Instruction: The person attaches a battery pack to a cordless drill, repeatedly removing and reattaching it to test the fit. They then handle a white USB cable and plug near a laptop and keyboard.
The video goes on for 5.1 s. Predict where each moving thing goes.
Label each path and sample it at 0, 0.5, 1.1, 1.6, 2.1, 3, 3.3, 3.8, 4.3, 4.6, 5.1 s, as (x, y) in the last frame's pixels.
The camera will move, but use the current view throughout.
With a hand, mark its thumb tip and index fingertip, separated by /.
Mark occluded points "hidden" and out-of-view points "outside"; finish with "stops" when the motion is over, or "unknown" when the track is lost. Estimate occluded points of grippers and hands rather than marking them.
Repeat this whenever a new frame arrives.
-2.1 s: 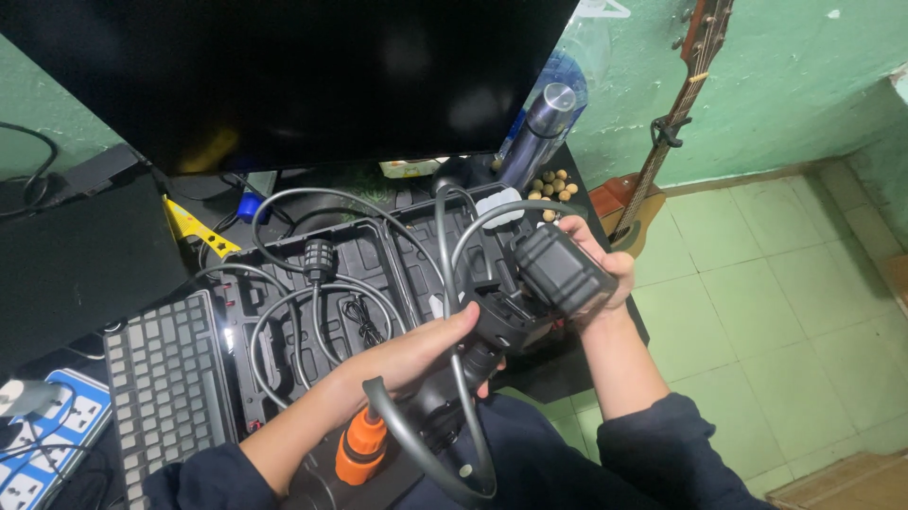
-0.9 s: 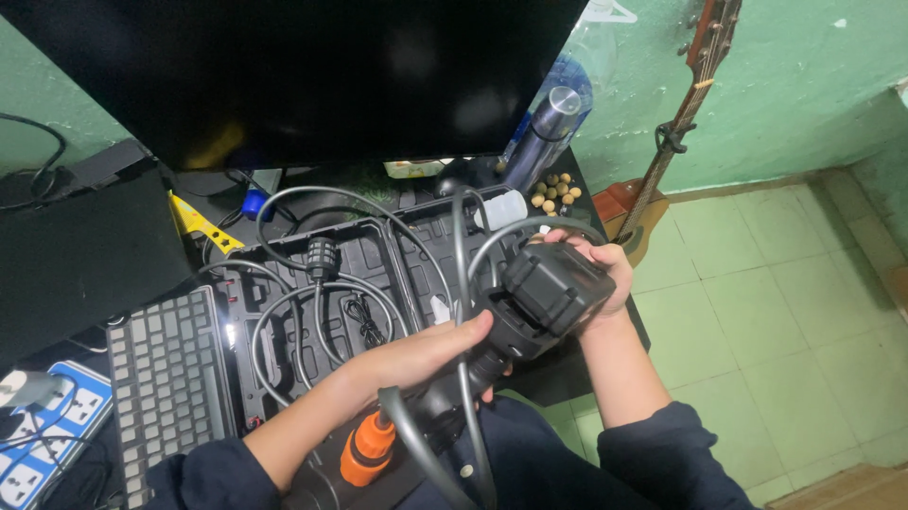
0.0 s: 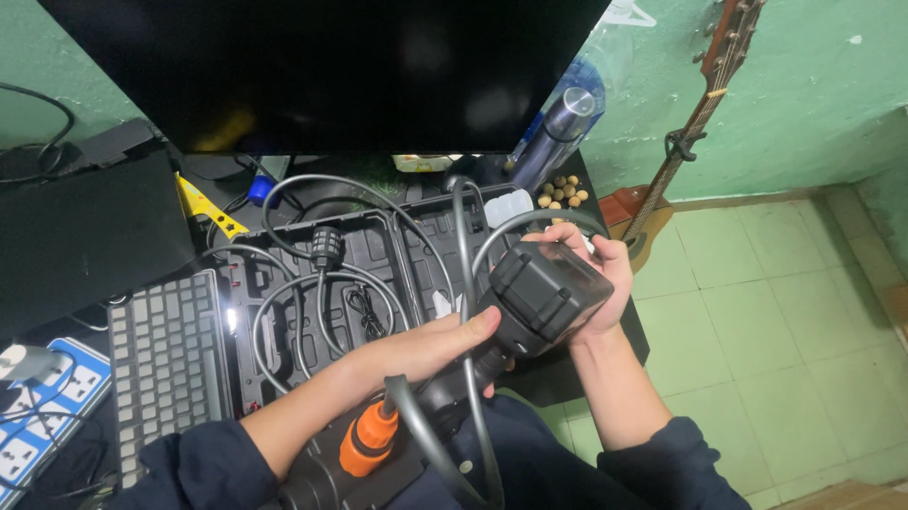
black cordless drill-style spray gun with hose: (404, 432) (404, 428) (417, 429) (419, 385) (398, 347) (351, 266) (359, 268) (359, 273) (348, 290) (366, 285) (365, 284)
black battery pack with white label: (550, 289) (536, 285) (492, 251) (496, 272) (494, 287) (482, 317) (476, 311) (471, 296) (455, 294) stops
left hand: (489, 310)/(506, 368) (477, 299)/(503, 360) (427, 262)/(494, 316) (451, 268)/(513, 305) (406, 276)/(488, 320) (426, 276)/(441, 274) (442, 264)/(439, 266) (431, 252)/(432, 270) (418, 268)/(421, 283) (480, 326)/(432, 276) (474, 332)/(449, 264)
right hand: (602, 238)/(552, 241) (611, 217)/(538, 232) (504, 309)/(506, 220) (518, 280)/(510, 245) (501, 258)/(489, 259) (489, 269)/(465, 271) (479, 264)/(470, 276) (493, 241)/(480, 254) (468, 248)/(460, 258) (470, 247)/(461, 256) (476, 242)/(466, 256)

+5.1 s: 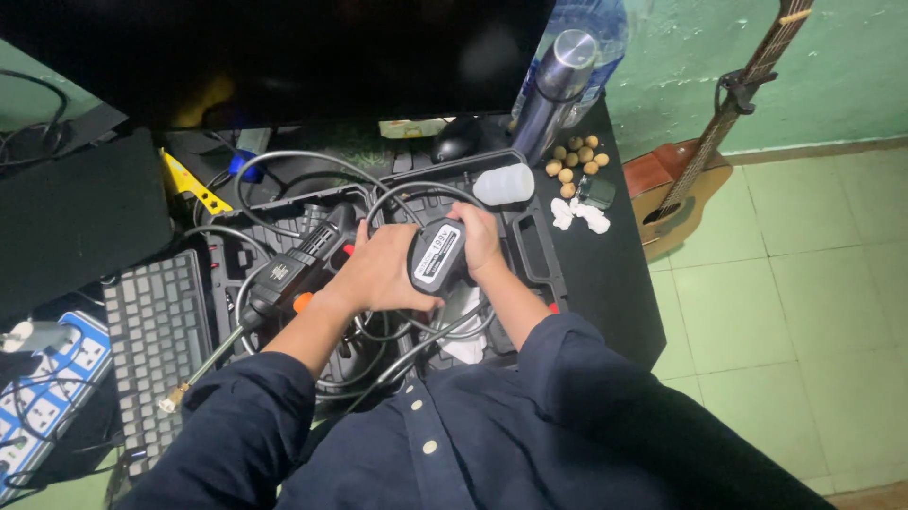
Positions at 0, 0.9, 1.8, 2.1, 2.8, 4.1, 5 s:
black cordless drill-style spray gun with hose: (312, 252) (303, 259) (289, 265) stops
black battery pack with white label: (438, 255) (468, 224) (458, 219) stops
black Hitachi battery pack with red button: (508, 323) (508, 323) (532, 319) (491, 298) (463, 301) (479, 310) (472, 315)
left hand: (434, 307)/(416, 230) (420, 276)/(419, 248) (483, 325)/(489, 275) (464, 334)/(460, 267) (412, 313)/(427, 266) (447, 312)/(456, 279) (461, 320)/(452, 281)
right hand: (462, 205)/(452, 220) (478, 212)/(503, 197) (542, 354)/(539, 275) (509, 325)/(504, 241) (499, 327)/(500, 235) (518, 287)/(497, 244) (522, 288)/(494, 257)

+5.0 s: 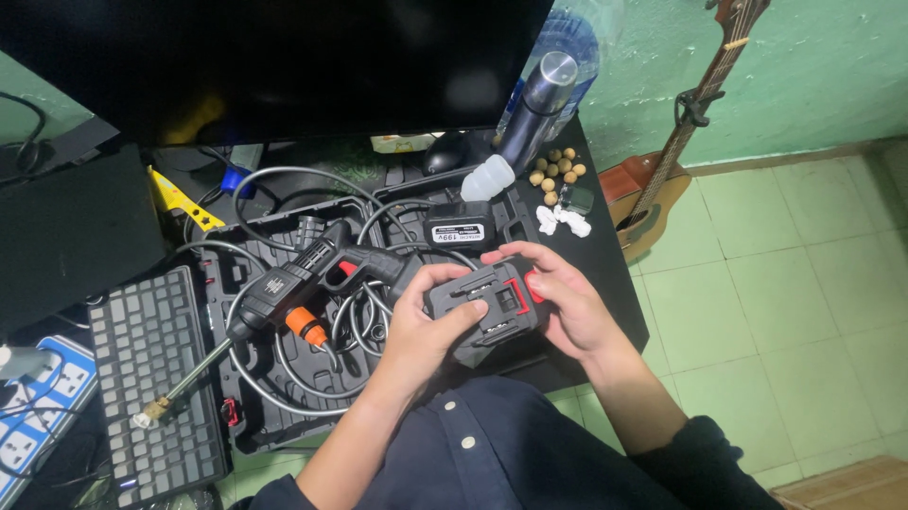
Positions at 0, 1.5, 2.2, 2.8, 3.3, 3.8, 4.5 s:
black Hitachi battery pack with red button: (487, 306) (483, 304) (491, 299) (452, 296) (439, 277) (439, 264) (434, 264)
left hand: (480, 309)/(468, 275) (478, 304)/(463, 275) (461, 295)/(461, 296) (393, 277)/(379, 282) (405, 251)/(413, 258) stops
right hand: (533, 277)/(504, 251) (527, 278)/(501, 249) (515, 283)/(500, 250) (457, 262)/(452, 260) (446, 243)/(434, 252) (450, 227)/(446, 242) (441, 229)/(441, 239)

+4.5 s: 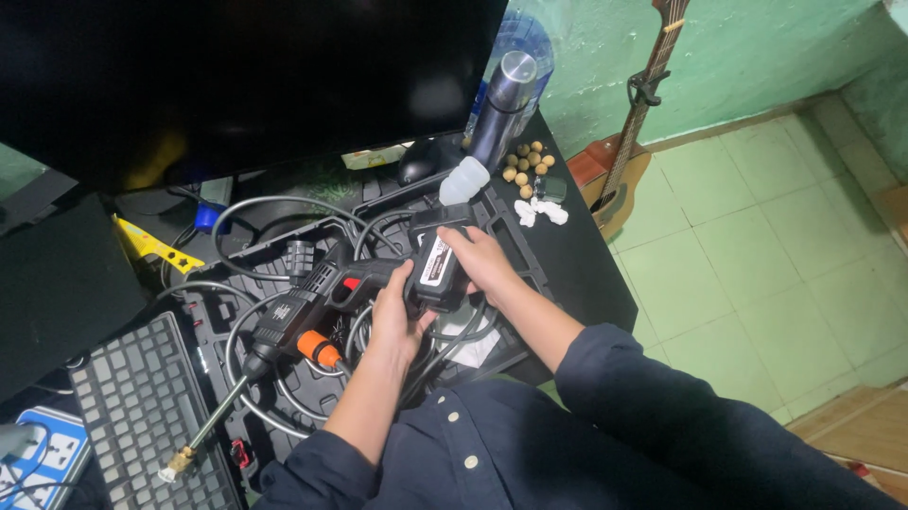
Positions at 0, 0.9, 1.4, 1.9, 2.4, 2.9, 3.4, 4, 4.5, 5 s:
black cordless drill-style spray gun with hose: (312, 293) (303, 303) (309, 305) (312, 304) (318, 307) (323, 307) (327, 307) (328, 314) (344, 348) (374, 371)
black Hitachi battery pack with red button: (438, 266) (433, 299) (438, 305) (439, 302) (440, 298) (440, 298) (444, 300) (455, 312) (475, 314) (477, 307)
left hand: (406, 263)/(421, 265) (392, 278)/(425, 268) (395, 275)/(427, 269) (395, 274)/(426, 271) (397, 275)/(429, 273) (402, 277)/(424, 274) (406, 277)/(423, 275) (426, 285)/(440, 283) (456, 318)/(445, 295) (476, 322)/(455, 292)
right hand: (442, 231)/(441, 241) (402, 230)/(401, 280) (409, 223)/(417, 283) (443, 214)/(426, 260) (473, 247)/(456, 265) (443, 299)/(451, 255) (442, 304)/(455, 252) (477, 264)/(466, 265) (487, 271)/(472, 278) (482, 279)/(469, 286)

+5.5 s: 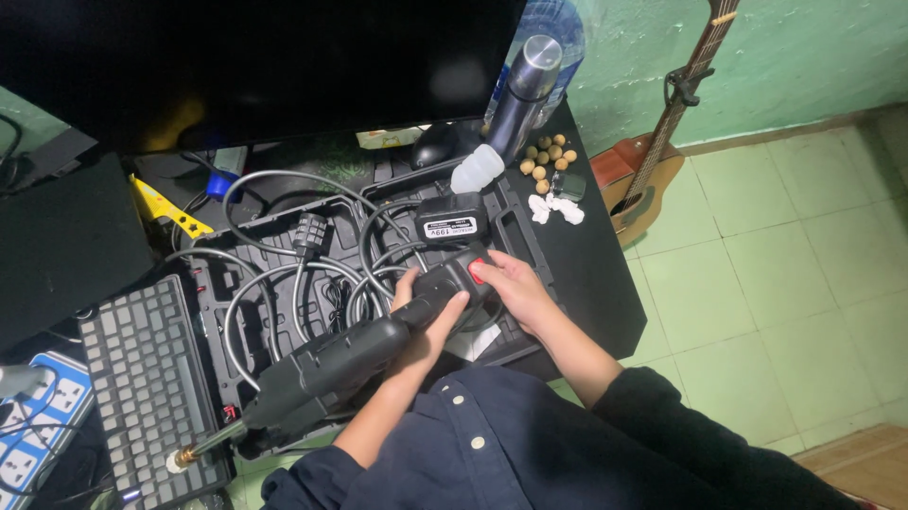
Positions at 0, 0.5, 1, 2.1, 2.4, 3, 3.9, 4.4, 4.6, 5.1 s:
black cordless drill-style spray gun with hose: (348, 357) (341, 343) (342, 336) (342, 328) (344, 330) (325, 320) (338, 338) (299, 294) (293, 286) (297, 279)
black Hitachi battery pack with red button: (470, 280) (465, 268) (468, 264) (474, 266) (474, 266) (519, 240) (542, 292) (519, 262) (517, 259) (505, 280)
left hand: (463, 299)/(421, 267) (452, 282)/(404, 268) (454, 279)/(424, 275) (460, 282)/(425, 274) (460, 283)/(426, 274) (444, 281)/(426, 278) (449, 298)/(426, 271) (415, 265)/(421, 275) (399, 254)/(411, 263) (397, 248)/(419, 257)
right hand: (477, 267)/(464, 261) (470, 258)/(459, 255) (472, 259)/(463, 257) (480, 264)/(472, 259) (481, 265)/(474, 257) (555, 217)/(532, 218) (572, 251)/(525, 250) (561, 246)/(516, 232) (560, 233)/(513, 231) (530, 233)/(490, 242)

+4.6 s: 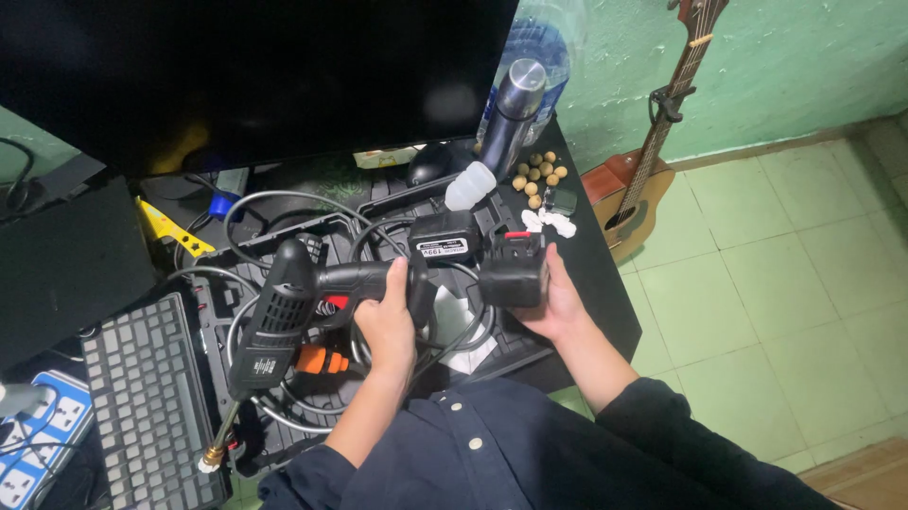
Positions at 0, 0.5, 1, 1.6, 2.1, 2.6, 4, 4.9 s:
black cordless drill-style spray gun with hose: (295, 297) (300, 290) (319, 296) (313, 287) (306, 285) (301, 283) (304, 283) (312, 288)
black Hitachi battery pack with red button: (514, 269) (501, 290) (521, 270) (483, 251) (483, 264) (488, 266) (473, 275) (474, 300)
left hand: (398, 264)/(409, 274) (396, 259)/(417, 268) (375, 239)/(411, 243) (413, 277)/(417, 241) (429, 294)/(429, 253) (434, 297)/(433, 276) (429, 293)/(437, 265) (433, 297)/(441, 279)
right hand: (554, 243)/(509, 242) (524, 244)/(486, 252) (541, 238)/(490, 232) (485, 229)/(481, 197) (482, 247)/(490, 194) (492, 245)/(502, 194) (475, 254)/(489, 207) (506, 171)/(468, 219)

